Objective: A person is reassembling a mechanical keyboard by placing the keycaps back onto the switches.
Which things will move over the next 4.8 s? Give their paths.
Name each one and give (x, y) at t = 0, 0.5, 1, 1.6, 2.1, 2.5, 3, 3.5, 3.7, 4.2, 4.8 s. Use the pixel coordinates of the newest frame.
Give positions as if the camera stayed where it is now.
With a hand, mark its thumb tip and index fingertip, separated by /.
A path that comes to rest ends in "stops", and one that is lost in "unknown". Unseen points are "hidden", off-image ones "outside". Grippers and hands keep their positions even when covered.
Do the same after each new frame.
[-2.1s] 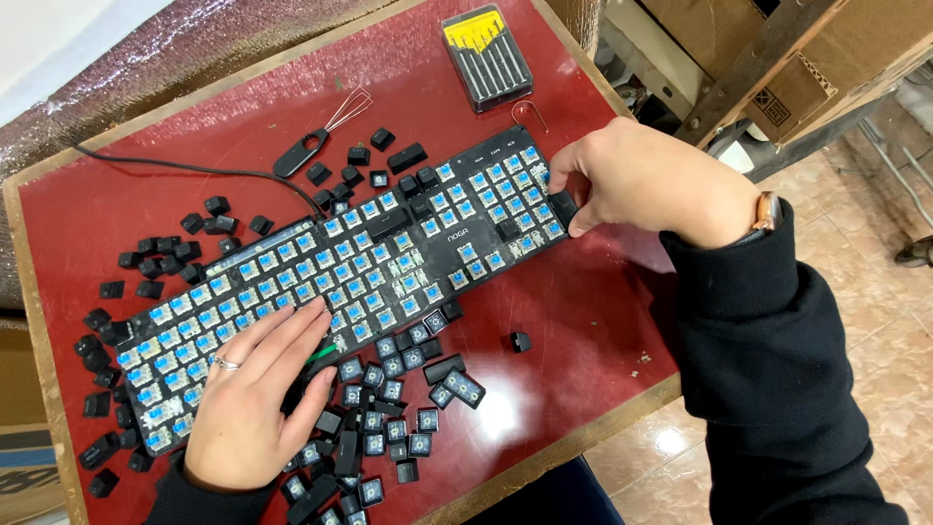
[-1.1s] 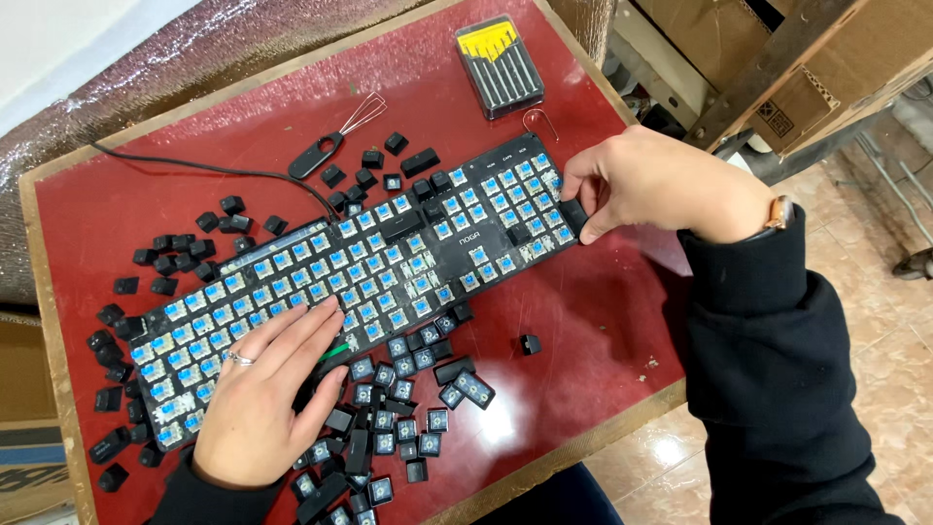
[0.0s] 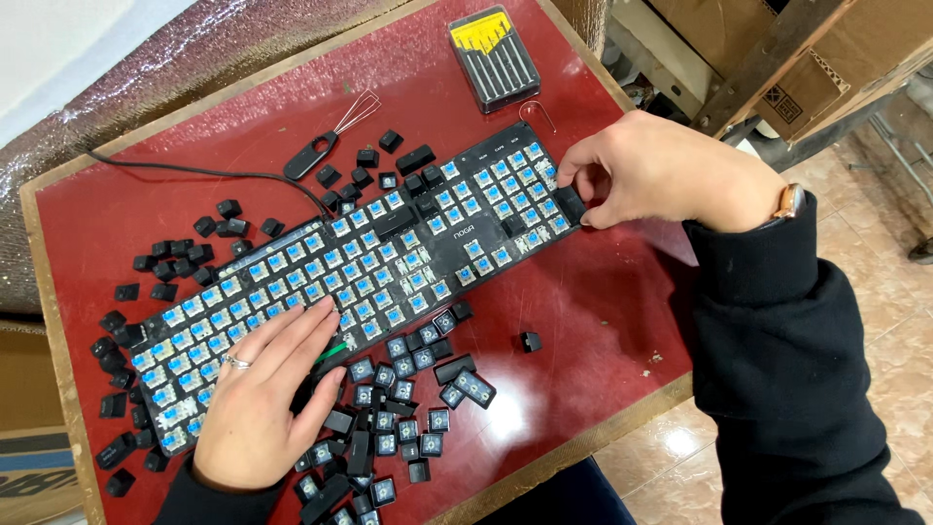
left hand: (338, 371)/(339, 313) (338, 371)/(338, 313) (337, 373)/(338, 313) (332, 374)/(334, 321) (291, 371)/(256, 306) (239, 354)/(198, 307) (150, 354)/(115, 324) (129, 356)/(111, 332) (133, 355)/(129, 339) (187, 354)/(204, 354) (207, 361)/(227, 365)
right hand: (589, 217)/(573, 197) (570, 193)/(572, 198) (569, 205)/(576, 206) (559, 160)/(570, 171) (514, 178)/(492, 174) (432, 196)/(410, 192) (339, 180)/(332, 165) (437, 174)/(428, 161) (467, 178)/(456, 171) (435, 235)/(423, 241) (390, 389)/(387, 372)

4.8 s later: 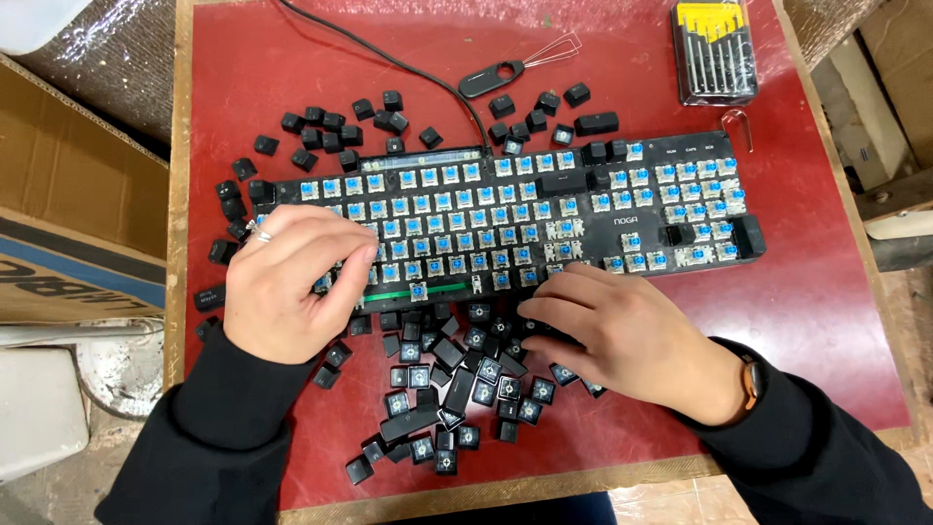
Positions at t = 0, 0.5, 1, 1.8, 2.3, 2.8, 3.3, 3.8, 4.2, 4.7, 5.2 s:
small black keycap: hidden (548, 329) (556, 328) (726, 210) (817, 175) (588, 234) (608, 302) (611, 314) hidden hidden hidden
left hand: (366, 240)/(379, 252) (371, 247)/(381, 259) (370, 248)/(377, 256) (271, 200)/(290, 206) (208, 182)/(230, 180) (200, 179)/(230, 161) (274, 188)/(276, 183) (381, 259)/(385, 255) (361, 320)/(379, 324) (390, 351)/(386, 361) (383, 356)/(391, 364)
right hand: (523, 336)/(525, 319) (561, 332)/(532, 327) (565, 349)/(543, 315) (722, 244)/(728, 193) (814, 205)/(843, 153) (585, 248)/(593, 230) (615, 318)/(613, 304) (623, 338)/(632, 329) (575, 313)/(580, 308) stops

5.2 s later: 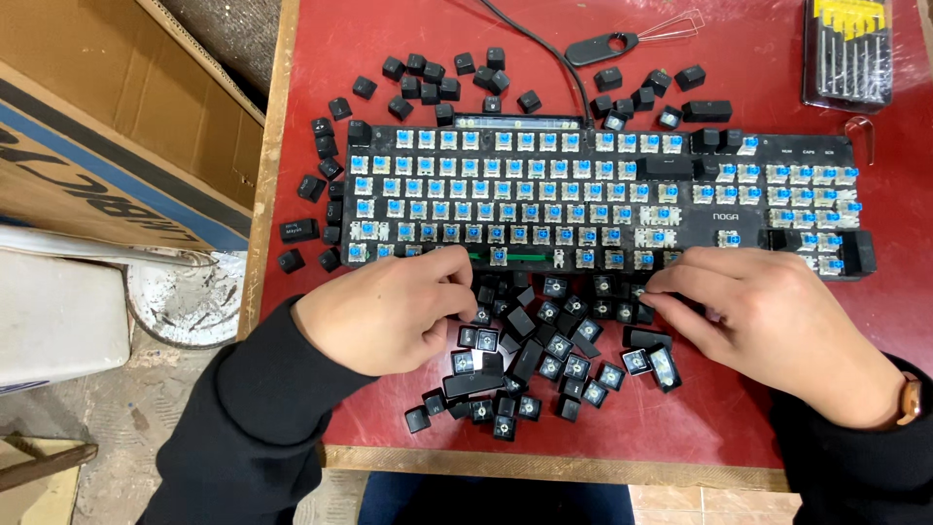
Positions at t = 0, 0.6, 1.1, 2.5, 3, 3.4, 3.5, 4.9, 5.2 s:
long black spacebar keycap: (518, 122) (518, 122) (518, 122) (518, 122) (518, 122) (518, 122) (518, 122) hidden (527, 89)
left hand: (450, 313)/(456, 324) (448, 325)/(440, 329) (463, 334)/(470, 322) (342, 165)/(357, 135) (443, 317)/(456, 307) (452, 321)/(452, 299) (456, 317)/(451, 294) (543, 111)/(550, 110) (558, 64)/(589, 50)
right hand: (654, 300)/(654, 293) (654, 302)/(658, 292) (654, 299)/(658, 294) (645, 303)/(648, 293) (644, 304)/(648, 294) (644, 304)/(649, 294) (644, 303)/(649, 293) (659, 274)/(671, 275) (657, 271)/(674, 272)

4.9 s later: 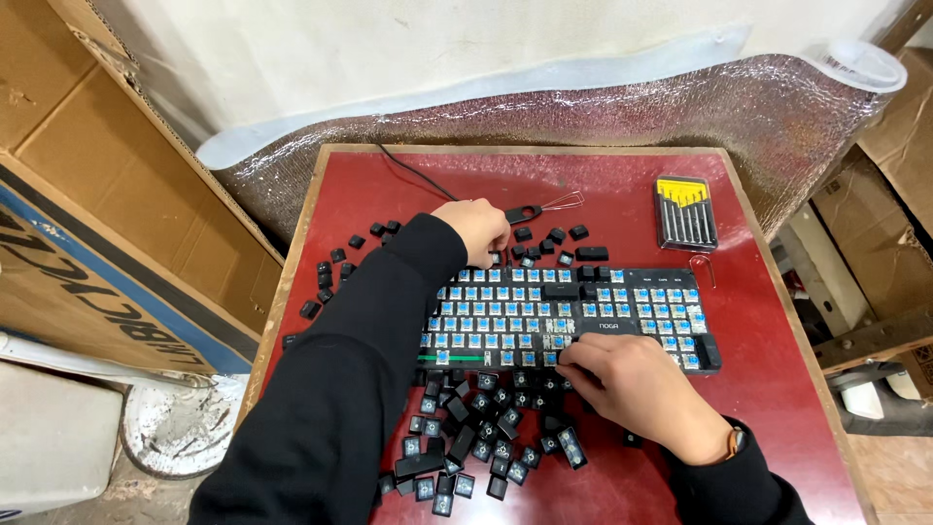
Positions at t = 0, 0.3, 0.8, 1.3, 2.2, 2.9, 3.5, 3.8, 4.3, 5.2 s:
long black spacebar keycap: hidden (463, 242) (458, 329) (434, 348) (457, 361) (432, 347) (438, 354) stops
left hand: (484, 254)/(489, 254) (482, 228)/(503, 218) (399, 317)/(417, 312) (398, 362)/(408, 341) (412, 359)/(432, 335) (400, 354)/(403, 339) (397, 353)/(399, 352) (394, 350)/(399, 349) (396, 360)/(400, 351) (402, 359)/(400, 360)
right hand: (563, 369)/(572, 370) (561, 367)/(574, 367) (520, 357)/(515, 306) (482, 357)/(472, 332) (481, 354)/(462, 335) (481, 360)/(463, 341) (490, 362)/(478, 351) (492, 359)/(482, 353) (494, 363)/(483, 352) (488, 357)/(481, 358)

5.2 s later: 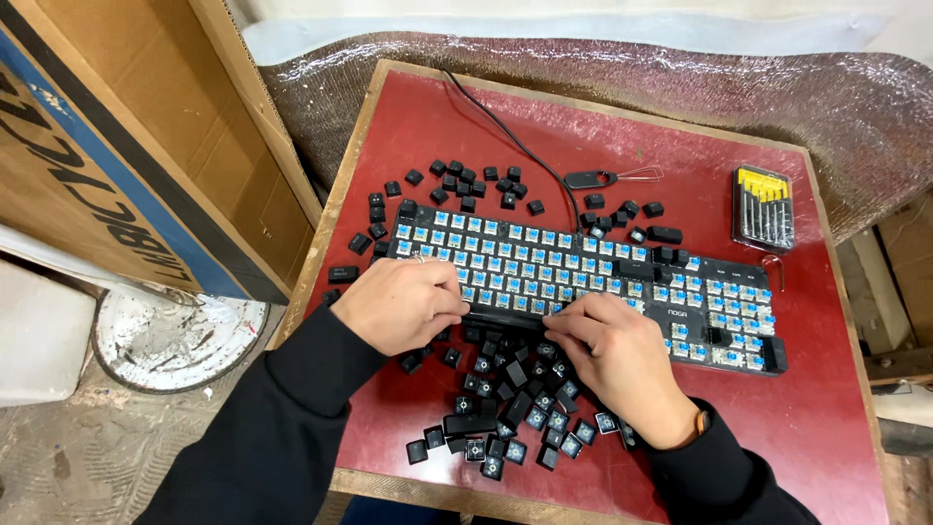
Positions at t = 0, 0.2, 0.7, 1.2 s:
left hand: (461, 315)/(458, 315) (463, 321)/(458, 314) (472, 318)/(478, 303) (462, 315)/(450, 317)

